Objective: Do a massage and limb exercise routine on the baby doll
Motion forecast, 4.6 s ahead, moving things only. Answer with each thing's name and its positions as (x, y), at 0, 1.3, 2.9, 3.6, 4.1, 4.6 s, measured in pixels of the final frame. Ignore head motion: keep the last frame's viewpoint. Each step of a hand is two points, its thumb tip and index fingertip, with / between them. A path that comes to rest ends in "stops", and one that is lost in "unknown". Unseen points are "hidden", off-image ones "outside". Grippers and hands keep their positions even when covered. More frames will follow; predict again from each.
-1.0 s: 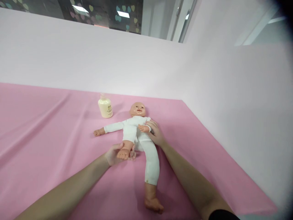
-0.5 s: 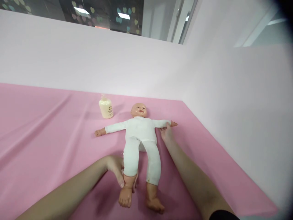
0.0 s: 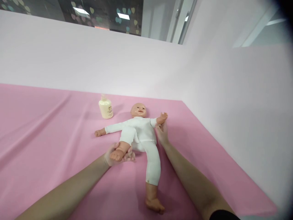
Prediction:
left hand: (118, 143)/(127, 153) (116, 159)/(127, 169) (115, 143)/(123, 157) (121, 134)/(125, 149) (119, 171)/(130, 181) (115, 145)/(123, 158)
right hand: (157, 124)/(161, 115) (163, 121)/(169, 114) unknown

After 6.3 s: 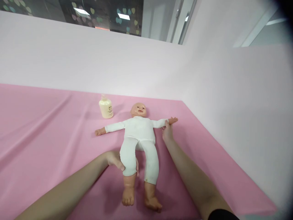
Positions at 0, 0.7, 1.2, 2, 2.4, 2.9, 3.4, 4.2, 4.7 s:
left hand: (125, 171)/(141, 173) (124, 167)/(135, 166) unknown
right hand: (166, 121)/(172, 116) (173, 120)/(170, 117) (168, 119)/(166, 120) stops

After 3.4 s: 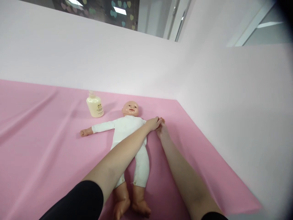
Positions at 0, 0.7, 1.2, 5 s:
left hand: (161, 120)/(159, 122) (163, 124)/(159, 123) (162, 126)/(160, 123) unknown

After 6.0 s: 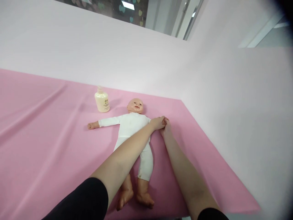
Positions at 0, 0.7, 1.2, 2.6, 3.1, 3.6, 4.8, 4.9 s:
left hand: (166, 125)/(165, 120) (164, 125)/(166, 121) (163, 126)/(166, 121) outside/(189, 215) unknown
right hand: (164, 119)/(165, 119) (165, 118)/(163, 118) (165, 119)/(164, 118) (164, 118)/(164, 117) (160, 121)/(171, 117) (156, 122)/(167, 116) (119, 131)/(113, 126) (118, 132)/(114, 126)

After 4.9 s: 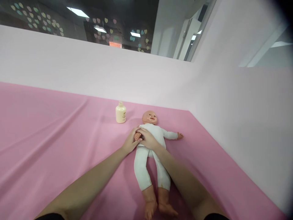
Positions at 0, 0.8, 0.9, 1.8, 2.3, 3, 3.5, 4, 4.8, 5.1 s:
left hand: (141, 138)/(140, 127) (143, 138)/(143, 129) (143, 139)/(143, 129) (141, 137)/(143, 130) (141, 136)/(142, 130) (142, 139)/(142, 130) (142, 139)/(142, 130) (141, 137)/(142, 131) (141, 138)/(142, 132) (141, 137)/(144, 133)

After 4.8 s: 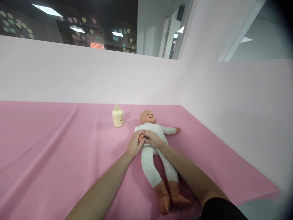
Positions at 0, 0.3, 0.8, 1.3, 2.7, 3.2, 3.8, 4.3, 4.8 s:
left hand: (144, 139)/(144, 132) (144, 138)/(146, 133) (145, 139)/(146, 133) (146, 140)/(146, 134) (147, 140)/(146, 138) stops
right hand: (141, 139)/(139, 138) (145, 139)/(140, 137) (145, 141)/(142, 136) (146, 139)/(142, 137) (146, 140)/(144, 139) (146, 139)/(145, 140) (147, 138)/(143, 138) stops

